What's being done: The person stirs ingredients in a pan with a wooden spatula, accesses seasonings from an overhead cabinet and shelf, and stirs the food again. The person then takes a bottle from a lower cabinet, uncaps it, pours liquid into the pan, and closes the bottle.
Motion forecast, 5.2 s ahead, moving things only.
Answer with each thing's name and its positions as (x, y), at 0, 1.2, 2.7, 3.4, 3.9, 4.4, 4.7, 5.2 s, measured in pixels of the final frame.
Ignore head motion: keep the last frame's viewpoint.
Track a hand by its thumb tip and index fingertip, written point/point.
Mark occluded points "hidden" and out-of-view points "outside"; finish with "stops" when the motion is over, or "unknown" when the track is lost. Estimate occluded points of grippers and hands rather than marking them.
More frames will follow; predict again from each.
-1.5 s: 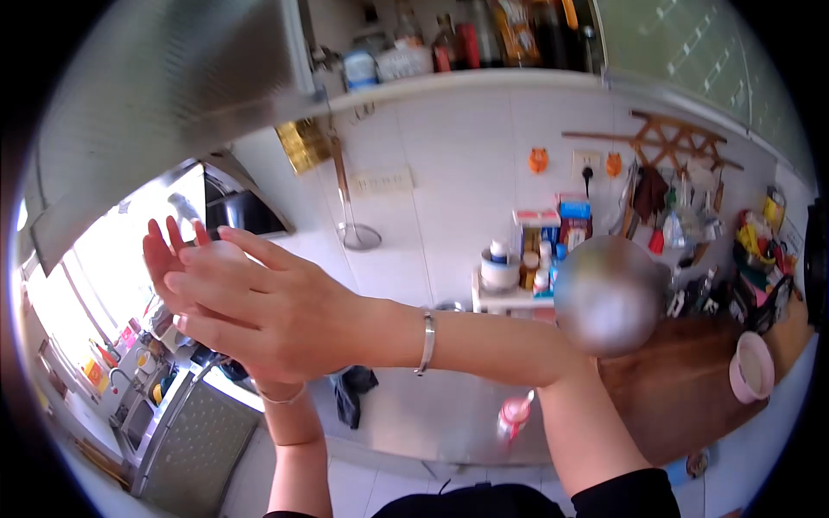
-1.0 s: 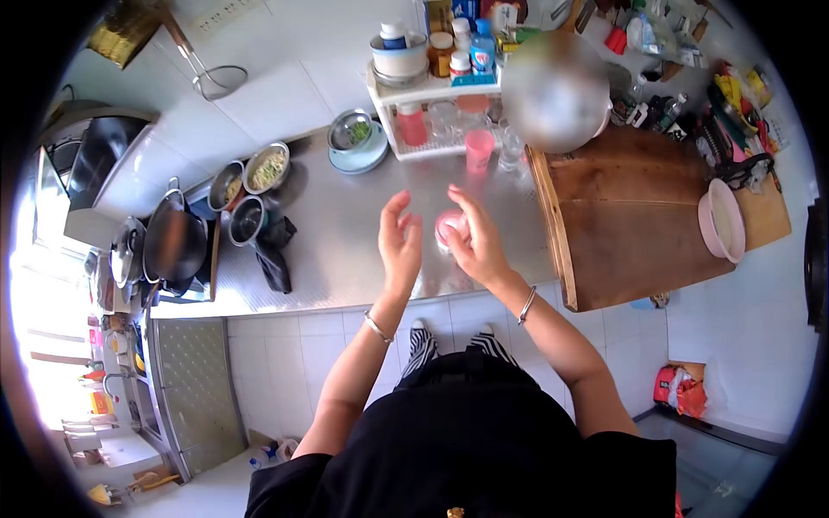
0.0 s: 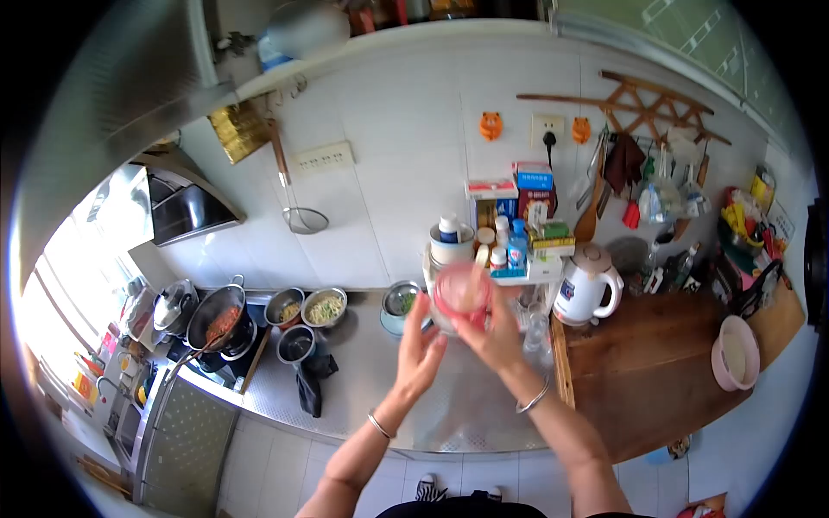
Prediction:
pink seasoning jar: (462, 294) outside hidden hidden hidden hidden hidden hidden
green patterned cabinet door: (117, 91) (117, 91) outside (370, 1) hidden hidden hidden hidden
left hand: (444, 338)/(419, 295) (382, 26)/(363, 13) outside (494, 44)/(509, 22) (480, 192)/(465, 159) (290, 409)/(310, 391) (236, 418)/(251, 401) (195, 414)/(198, 408)
right hand: (454, 320)/(478, 277) (364, 6)/(390, 0) unknown

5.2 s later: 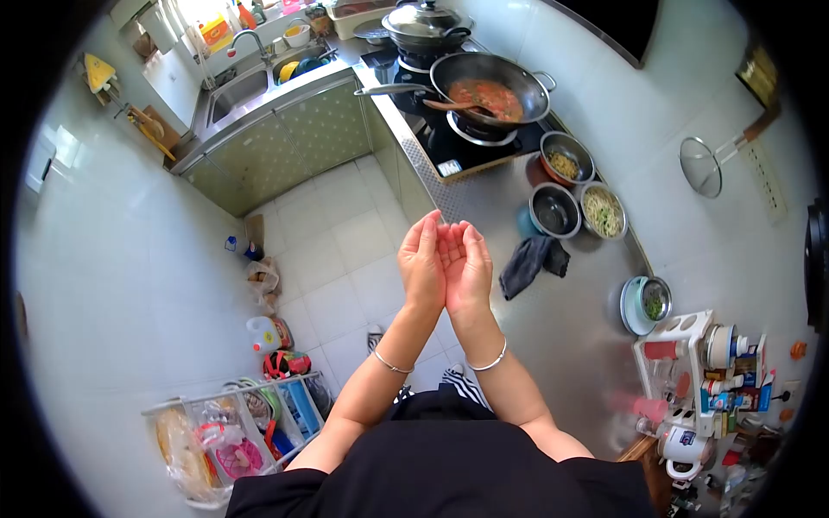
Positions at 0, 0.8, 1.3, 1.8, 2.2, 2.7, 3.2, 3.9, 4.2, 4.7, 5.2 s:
wooden spatula: (453, 106) (453, 106) (480, 108) (473, 84) (504, 77) (509, 99) (485, 82) (498, 84) (467, 100) (478, 114) (478, 114)
left hand: (429, 222)/(437, 215) (424, 124)/(426, 99) (432, 90)/(442, 78) (405, 68)/(414, 61) (398, 77)/(411, 80) (399, 83)/(412, 84) (398, 84)/(412, 86) (399, 84)/(413, 86) (400, 85)/(414, 86) (380, 88)/(391, 92) (273, 113)/(277, 108)
right hand: (475, 231)/(462, 225) (429, 131)/(459, 104) (462, 94)/(470, 94) (465, 66)/(469, 70) (496, 61)/(498, 64) (504, 79)/(505, 80) (474, 61)/(477, 65) (482, 62)/(486, 66) (453, 80)/(455, 81) (417, 132)/(428, 136) (309, 95)/(299, 96)

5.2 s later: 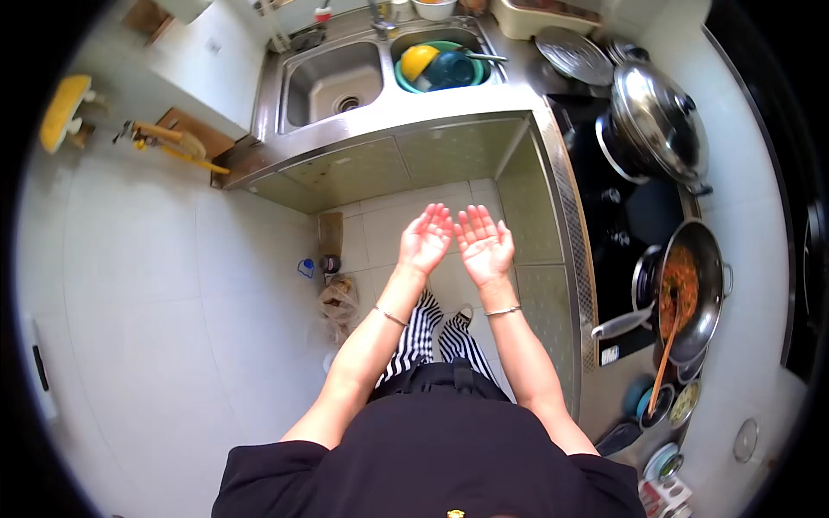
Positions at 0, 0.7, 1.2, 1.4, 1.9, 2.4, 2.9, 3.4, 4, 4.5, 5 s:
green cabinet door with metal backing: (350, 175) (350, 175) (339, 166) (344, 178) (311, 215) (295, 230) stops
sauce bottle with red and yellow label: hidden hidden hidden hidden hidden hidden (378, 165) (378, 164) (377, 163) (380, 177) (377, 185)
left hand: (424, 213)/(433, 205) (357, 158)/(358, 152) (366, 149)/(366, 143) (362, 167)/(364, 170) (315, 248)/(310, 248) (333, 222)/(328, 216) (381, 176)/(381, 171) (392, 162)/(392, 160) (383, 167)/(386, 163) (386, 181)/(386, 176) (380, 193)/(381, 188)
right hand: (501, 220)/(480, 207) (409, 143)/(389, 140) (409, 136)/(392, 138) (397, 164)/(388, 174) (322, 269)/(319, 277) (338, 226)/(335, 228) (389, 172)/(391, 169) (397, 166)/(396, 163) (386, 169)/(385, 165) (388, 182)/(386, 177) (383, 192)/(382, 190)

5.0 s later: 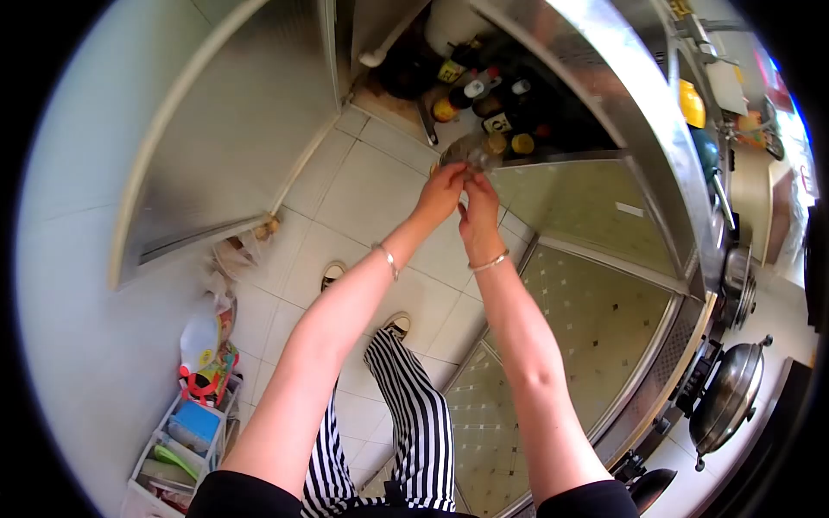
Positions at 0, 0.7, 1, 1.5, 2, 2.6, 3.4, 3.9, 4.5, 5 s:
sauce bottle with red and yellow label: (466, 158) hidden hidden hidden hidden outside outside stops
small gold bottle cap: (477, 155) hidden hidden hidden hidden hidden hidden hidden outside outside
right hand: (466, 181)/(464, 173) outside unknown

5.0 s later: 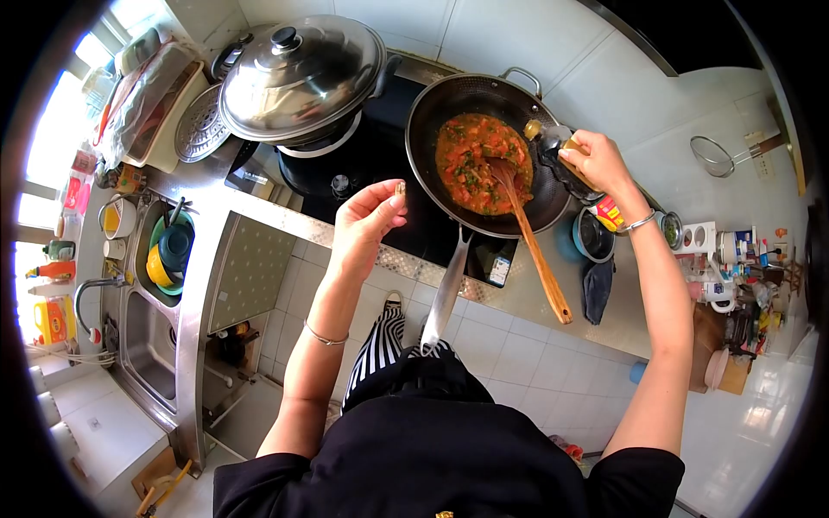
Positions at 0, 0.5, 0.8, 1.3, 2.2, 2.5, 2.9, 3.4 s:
sauce bottle with red and yellow label: (574, 172) (576, 171) (589, 171) (624, 198) (670, 330) (677, 353) (675, 355) (657, 372)
small gold bottle cap: (402, 188) (402, 186) (403, 185) (565, 134) (700, 283) (716, 321) (713, 330) (687, 337)
right hand: (563, 152)/(577, 155) (563, 149)/(577, 152) (585, 136)/(594, 148) (652, 186)/(653, 197) (683, 323)/(681, 329) (689, 346)/(685, 352) (686, 347)/(682, 352) (661, 381)/(659, 380)

